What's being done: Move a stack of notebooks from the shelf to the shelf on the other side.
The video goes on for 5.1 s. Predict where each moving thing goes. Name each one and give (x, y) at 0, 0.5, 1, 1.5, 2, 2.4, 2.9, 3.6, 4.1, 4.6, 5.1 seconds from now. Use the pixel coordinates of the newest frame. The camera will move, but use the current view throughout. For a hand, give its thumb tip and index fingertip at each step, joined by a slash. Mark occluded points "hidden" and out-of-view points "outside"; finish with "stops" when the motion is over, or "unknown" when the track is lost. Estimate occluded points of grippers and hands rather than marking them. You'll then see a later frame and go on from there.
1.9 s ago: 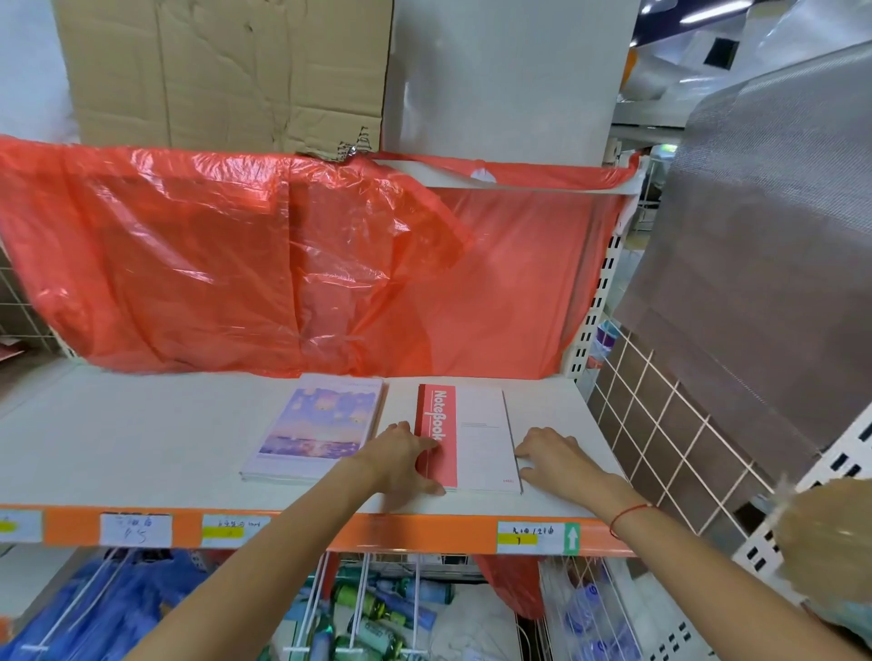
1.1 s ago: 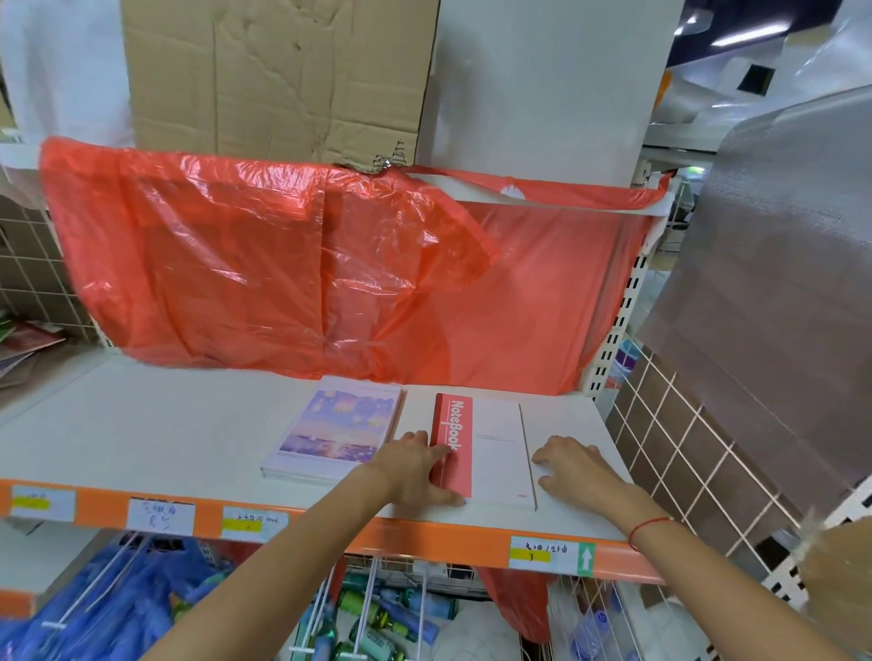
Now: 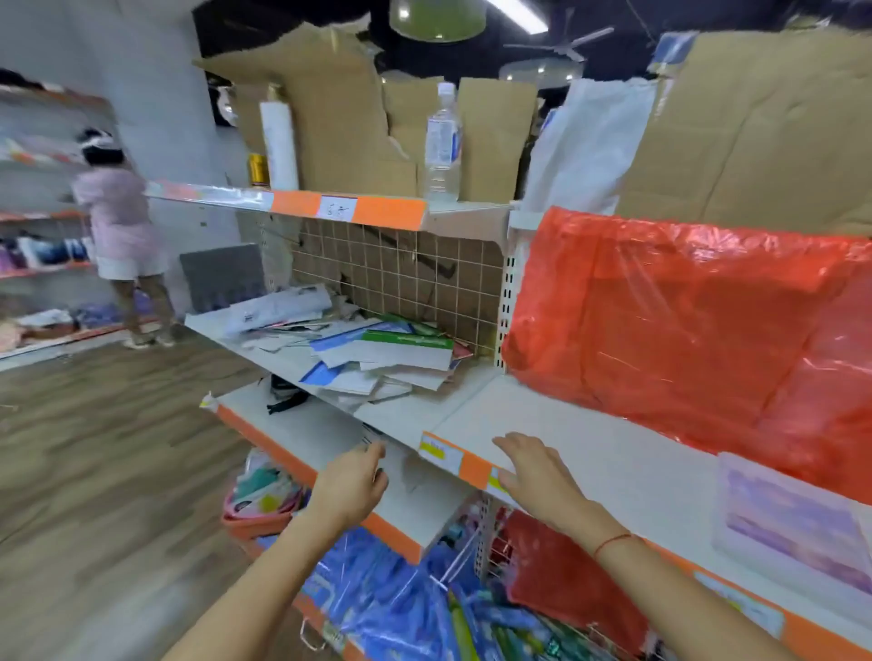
large white Time Memory notebook: (279, 308) (279, 308) (279, 308) (273, 304) (272, 313) (272, 316) (273, 305) (291, 304) (285, 307) (282, 299) (334, 287)
green and white notebook: (398, 350) (398, 350) (416, 350) (416, 349) (404, 336) (406, 336) (404, 334) (401, 332) (400, 335) (397, 333) (442, 335)
left hand: (386, 461)/(381, 445) (312, 387)/(313, 375) (289, 350)/(293, 336) (261, 328)/(267, 317) (319, 303)/(307, 298) (341, 303)/(312, 287) (310, 313)/(309, 297) (276, 324)/(288, 312) (261, 330)/(289, 306) (254, 314)/(283, 298) (298, 306)/(322, 288)
right hand: (497, 464)/(491, 429) (405, 363)/(414, 348) (354, 336)/(386, 329) (364, 341)/(376, 318) (370, 358)/(369, 338) (363, 382)/(367, 359) (373, 343)/(373, 331) (374, 344)/(377, 326) (379, 346)/(383, 332) (382, 350)/(378, 318) (434, 361)/(430, 328)

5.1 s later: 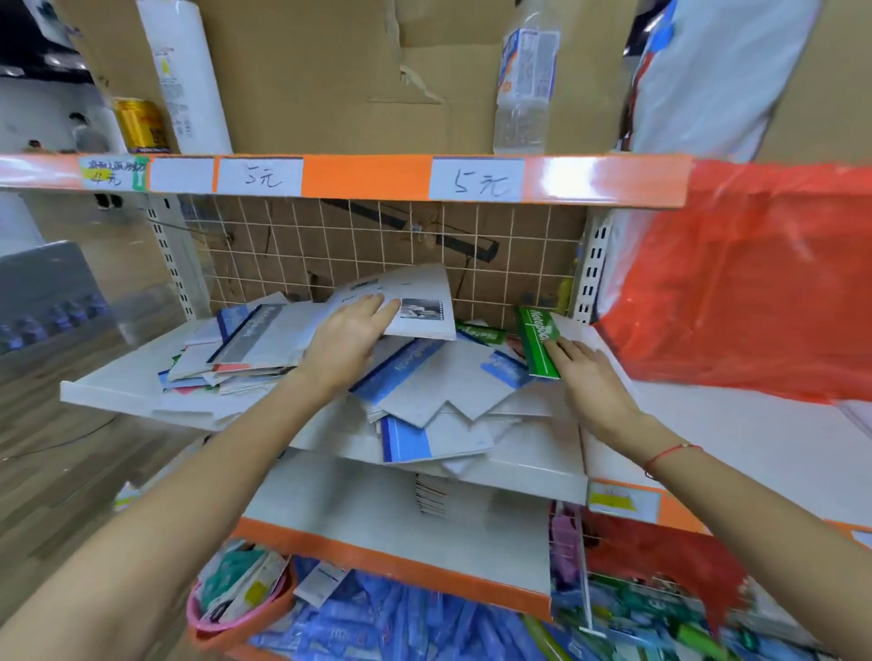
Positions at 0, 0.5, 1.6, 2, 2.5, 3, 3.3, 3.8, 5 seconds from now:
large white Time Memory notebook: (395, 305) (675, 376) (732, 441) (733, 445) (729, 444) (724, 445) (715, 447) (694, 427) (694, 427)
green and white notebook: (561, 343) outside outside outside outside outside outside outside outside
left hand: (350, 345)/(384, 310) (664, 433)/(718, 394) (804, 511)/(779, 452) (800, 500)/(753, 443) (765, 494)/(737, 434) (771, 493)/(730, 434) (805, 450)/(767, 420) outside/(864, 414) outside
right hand: (583, 383)/(554, 339) outside outside outside outside outside outside outside outside

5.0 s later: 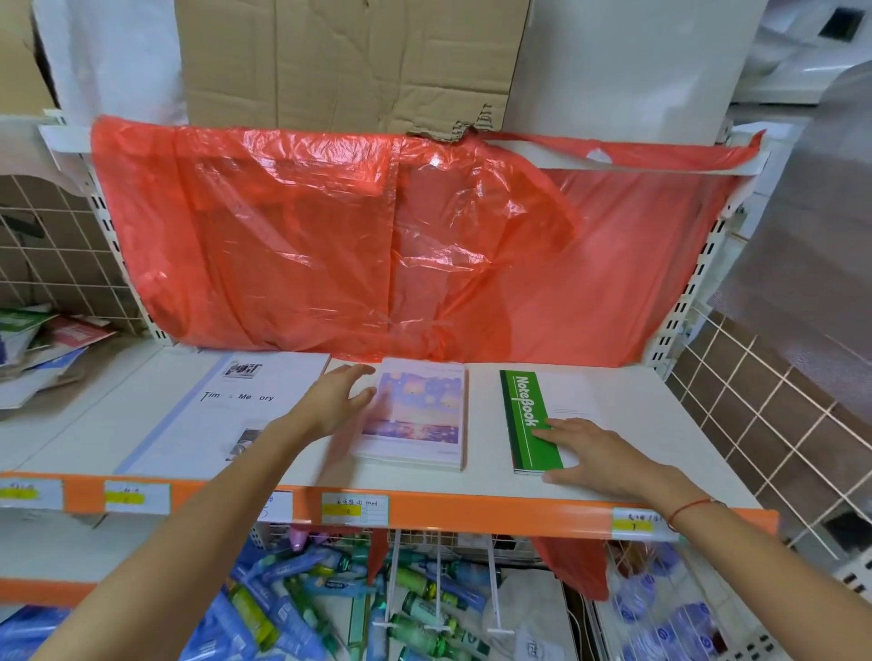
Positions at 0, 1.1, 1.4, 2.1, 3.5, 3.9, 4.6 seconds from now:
green and white notebook: (552, 417) (531, 415) stops
left hand: (370, 388)/(370, 371) (296, 408)/(297, 381) (77, 437)/(84, 414) outside outside outside outside
right hand: (539, 473)/(530, 423) (415, 433)/(416, 389) (242, 416)/(240, 387) outside outside outside outside

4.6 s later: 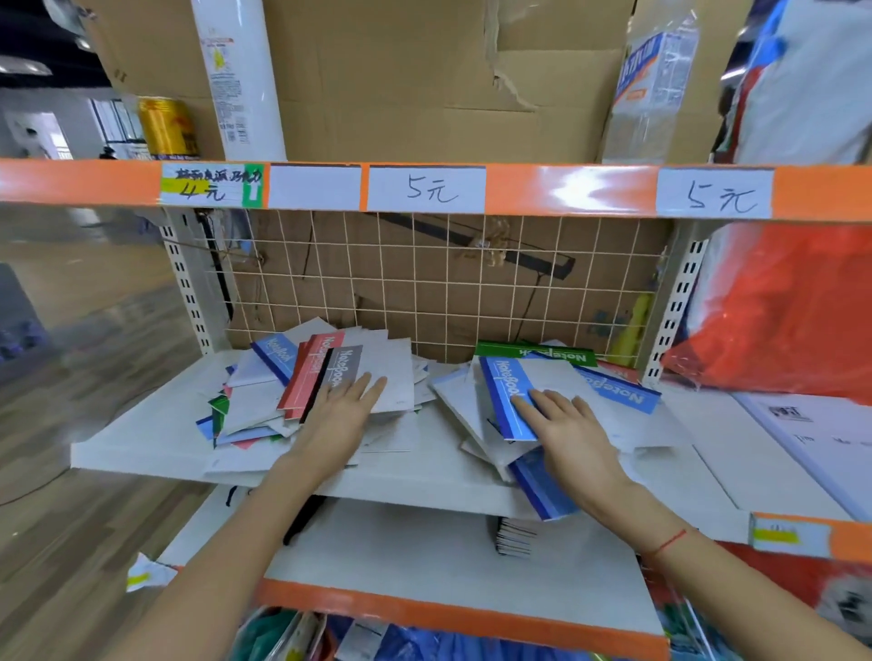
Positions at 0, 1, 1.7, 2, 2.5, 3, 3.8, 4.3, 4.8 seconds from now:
gray and white notebook: (361, 377) (841, 420) outside outside outside outside outside outside outside
blue and white notebook: (538, 398) outside outside outside outside outside outside outside outside
left hand: (352, 412)/(381, 366) outside outside outside outside outside outside outside outside
right hand: (572, 465)/(531, 407) outside outside outside outside outside outside outside outside

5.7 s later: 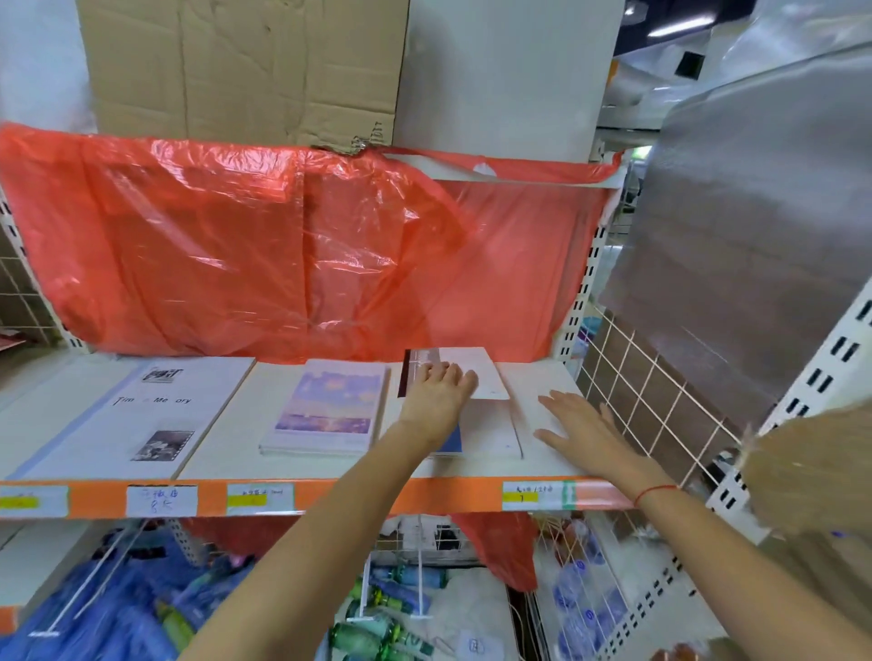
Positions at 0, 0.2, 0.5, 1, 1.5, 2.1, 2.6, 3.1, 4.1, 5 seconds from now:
gray and white notebook: (454, 373) (463, 405) (463, 410) (468, 410) (469, 410) (469, 402) stops
left hand: (428, 423)/(457, 382) (469, 447)/(473, 421) (462, 451)/(463, 419) (465, 451)/(467, 420) (467, 451)/(470, 419) (387, 401)/(382, 370) (11, 445)/(6, 419) outside outside outside
right hand: (534, 426)/(537, 391) (539, 435)/(543, 400) (535, 434)/(537, 399) (535, 435)/(536, 399) (534, 435)/(534, 400) (474, 413)/(477, 381) (173, 418)/(181, 387) outside outside outside

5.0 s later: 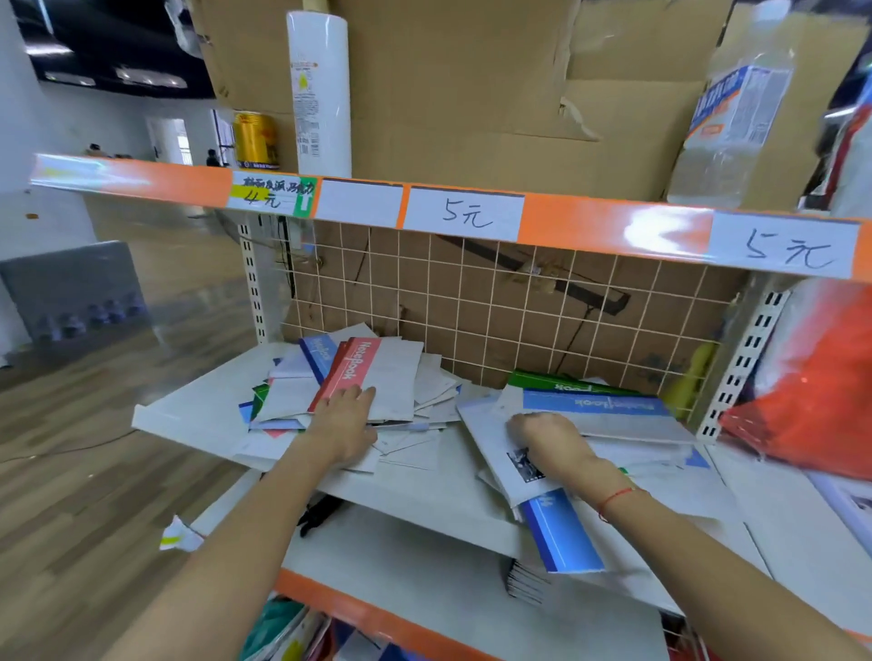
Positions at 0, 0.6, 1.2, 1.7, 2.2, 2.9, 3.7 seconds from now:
red and white notebook: (371, 376) (371, 385) (369, 385) (369, 385) (404, 391) (760, 504) outside
blue and white notebook: (599, 416) (548, 413) (547, 407) (551, 412) (583, 416) outside outside
left hand: (375, 424)/(375, 384) (383, 431)/(380, 399) (363, 427)/(382, 385) (354, 426)/(380, 386) (383, 423)/(418, 375) (755, 539)/(795, 504) outside
right hand: (537, 437)/(519, 423) (530, 448)/(557, 425) (549, 436)/(543, 416) (553, 459)/(535, 406) (597, 460)/(576, 402) outside outside

